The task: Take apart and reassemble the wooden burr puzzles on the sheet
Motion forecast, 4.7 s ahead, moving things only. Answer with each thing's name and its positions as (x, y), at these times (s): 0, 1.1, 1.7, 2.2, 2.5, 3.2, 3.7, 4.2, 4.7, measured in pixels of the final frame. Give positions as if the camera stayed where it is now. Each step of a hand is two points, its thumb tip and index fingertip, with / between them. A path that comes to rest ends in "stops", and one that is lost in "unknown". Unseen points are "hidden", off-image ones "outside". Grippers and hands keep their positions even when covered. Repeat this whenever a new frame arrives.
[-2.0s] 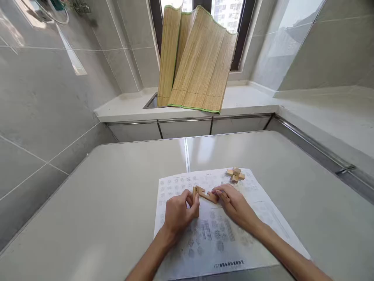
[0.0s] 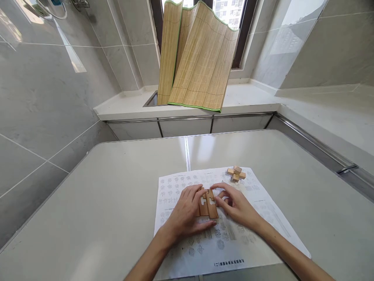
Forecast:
flat wooden puzzle slat with closed slot: (198, 210) hidden (163, 190) stops
flat notched wooden puzzle slat: (203, 205) (174, 188) (168, 184) stops
flat notched wooden puzzle slat: (212, 205) (178, 184) (173, 178) stops
pale notched wooden puzzle block: (236, 173) (236, 173) (236, 173) (233, 172) (220, 182) (202, 197) (209, 202) (206, 199) (205, 198)
pale wooden puzzle block with wide notch: (236, 173) (236, 173) (236, 173) (233, 172) (220, 181) (201, 195) (207, 200) (204, 200) (204, 200)
pale notched wooden puzzle block: (236, 173) (236, 173) (236, 173) (234, 172) (222, 181) (204, 193) (211, 198) (208, 196) (208, 196)
left hand: (215, 224)/(210, 192) (183, 185)/(178, 176) (195, 193)/(197, 193) (197, 197)/(199, 200) (205, 202)/(203, 189) (213, 209)/(201, 188) (218, 216)/(208, 194) (215, 208)/(204, 192) (214, 208)/(204, 189)
right hand: (214, 196)/(211, 190) (216, 192)/(213, 193) (235, 171)/(226, 180) (231, 173)/(228, 180) (221, 188)/(218, 203) (217, 193)/(214, 201) (215, 199)/(215, 203) (211, 207)/(211, 206) (210, 206)/(206, 202)

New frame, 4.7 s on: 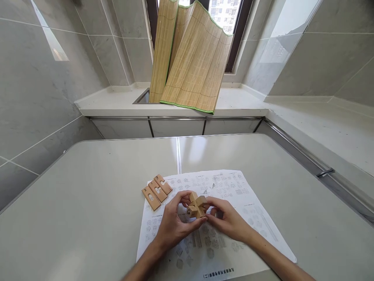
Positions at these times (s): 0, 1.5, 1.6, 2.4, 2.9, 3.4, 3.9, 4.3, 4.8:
pale notched wooden puzzle block: (196, 205) (203, 213) (204, 214) (188, 197) (178, 210) (186, 219) (185, 217) (185, 217) (178, 217)
pale wooden puzzle block with wide notch: (195, 208) (199, 220) (199, 221) (185, 221) (185, 221) (190, 223) (190, 217) (191, 217) (185, 219)
pale notched wooden puzzle block: (200, 203) (208, 215) (208, 215) (204, 200) (201, 215) (199, 217) (198, 217) (198, 215) (192, 216)
left hand: (206, 217)/(195, 196) (212, 238)/(207, 201) (212, 237)/(206, 201) (193, 206)/(185, 186) (180, 226)/(183, 202) (190, 241)/(192, 208) (198, 240)/(197, 204) (199, 233)/(198, 204) (194, 233)/(190, 208)
right hand: (201, 214)/(197, 209) (217, 222)/(196, 208) (216, 219)/(197, 206) (204, 210)/(202, 190) (204, 228)/(195, 202) (202, 233)/(194, 205) (200, 232)/(194, 205) stops

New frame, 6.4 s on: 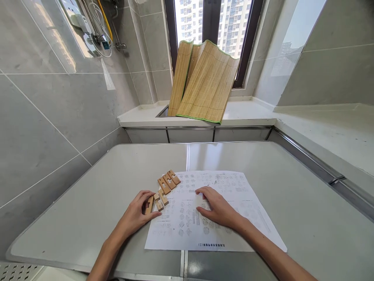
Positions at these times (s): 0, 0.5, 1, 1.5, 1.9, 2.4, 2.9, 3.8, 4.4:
flat wooden puzzle slat with closed slot: (164, 185) (164, 185) (164, 185) (164, 185) (164, 185) (167, 191) (167, 190) (170, 190) hidden
flat notched wooden puzzle slat: (169, 181) (169, 181) (169, 181) (169, 181) (169, 181) (172, 184) (171, 183) (173, 181) (196, 191)
flat notched wooden puzzle slat: (174, 177) (174, 177) (174, 177) (174, 177) (174, 177) (175, 179) (175, 180) (179, 180) (205, 195)
left hand: (161, 212)/(157, 196) (163, 210)/(154, 194) (167, 208)/(156, 195) (158, 192)/(152, 186) (164, 175)/(161, 173) (175, 187)/(176, 176) (174, 187)/(175, 177) (176, 187)/(178, 176) (201, 209)/(203, 184)
right hand: (201, 208)/(195, 195) (200, 208)/(196, 196) (201, 208)/(196, 196) (200, 208)/(194, 197) (200, 205)/(194, 194) (201, 204)/(194, 193) (200, 202)/(194, 193) (200, 201)/(194, 194) (204, 190)/(201, 186)

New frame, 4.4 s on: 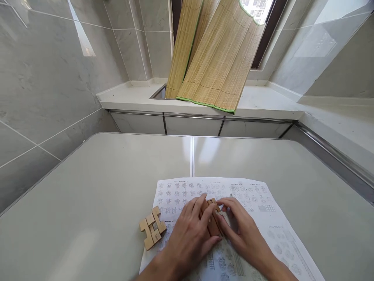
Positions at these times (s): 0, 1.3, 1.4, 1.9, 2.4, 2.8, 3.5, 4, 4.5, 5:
flat wooden puzzle slat with closed slot: hidden (202, 222) (204, 222) (210, 229) (207, 228) (214, 233) (217, 231) (227, 203) (222, 211) (198, 234)
flat notched wooden puzzle slat: (212, 222) (198, 207) (198, 207) (198, 207) (198, 207) (198, 207) (198, 207) (206, 224) (193, 210) (206, 229)
flat notched wooden puzzle slat: (217, 215) (218, 220) (218, 225) (218, 232) (214, 225) (207, 231) (210, 227) (221, 198) (213, 208) (215, 228)
left hand: (215, 240)/(218, 204) (213, 251)/(196, 199) (213, 254)/(198, 202) (220, 263)/(205, 205) (220, 260)/(199, 203) (227, 280)/(208, 207) (226, 280)/(205, 202) (210, 242)/(211, 204) (203, 231)/(184, 189) (212, 264)/(200, 202)
right hand: (220, 213)/(215, 206) (225, 211)/(217, 217) (223, 214)/(216, 222) (223, 219)/(219, 228) (222, 218)/(219, 228) (216, 228)/(217, 235) (221, 224)/(218, 233) (232, 203)/(226, 208) (225, 211)/(221, 217) (217, 234)/(209, 234)

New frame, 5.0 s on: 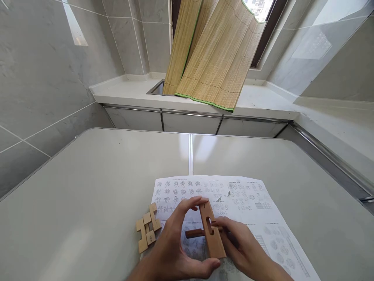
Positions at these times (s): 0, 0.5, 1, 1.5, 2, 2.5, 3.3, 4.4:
flat wooden puzzle slat with closed slot: (198, 233) (198, 233) (197, 232) (200, 231) (203, 230) (204, 227) (236, 187) (257, 182)
flat notched wooden puzzle slat: (212, 229) (209, 230) (209, 229) (209, 234) (208, 234) (205, 234) (237, 190) (259, 182)
flat notched wooden puzzle slat: (214, 226) (209, 226) (208, 226) (208, 229) (207, 226) (204, 221) (237, 185) (257, 182)
pale notched wooden puzzle block: (141, 236) (141, 236) (141, 236) (141, 236) (141, 236) (141, 236) hidden (168, 236)
pale wooden puzzle block with wide notch: (149, 229) (149, 229) (149, 229) (149, 229) (149, 229) (149, 229) hidden (174, 225)
pale notched wooden puzzle block: (155, 218) (155, 218) (155, 218) (155, 218) (155, 218) (155, 218) (155, 218) (182, 223)
left hand: (212, 262)/(201, 201) (206, 261)/(204, 202) (206, 259)/(206, 202) (205, 264)/(213, 208) (206, 263)/(213, 213) (202, 260)/(209, 211) (187, 222)/(190, 203) (185, 229)/(179, 201)
right hand: (217, 232)/(208, 233) (216, 232)/(209, 231) (216, 234)/(208, 233) (217, 234)/(209, 232) (218, 231)/(211, 235) (219, 227)/(214, 232) (249, 190)/(247, 190) (259, 194)/(260, 189)

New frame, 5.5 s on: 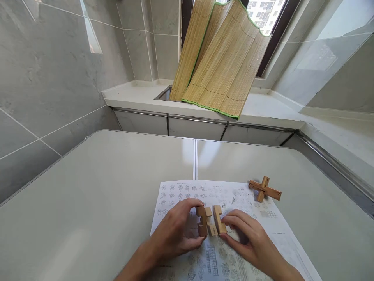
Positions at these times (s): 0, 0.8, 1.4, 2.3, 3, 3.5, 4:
pale notched wooden puzzle block: (202, 221) (196, 219) (195, 217) (199, 207) (204, 218) (213, 233) (211, 229)
pale wooden puzzle block with wide notch: (210, 222) (210, 222) (210, 221) (234, 219) (229, 223) (217, 230) (212, 227)
left hand: (200, 238)/(205, 209) (201, 234)/(199, 207) (202, 232)/(200, 204) (208, 224)/(198, 193) (213, 244)/(207, 204) (226, 265)/(216, 215) (227, 259)/(214, 214)
right hand: (224, 233)/(221, 225) (224, 229)/(221, 221) (220, 238)/(214, 222) (248, 227)/(236, 223) (227, 232)/(225, 233) (224, 237)/(221, 231) (225, 237)/(218, 232)

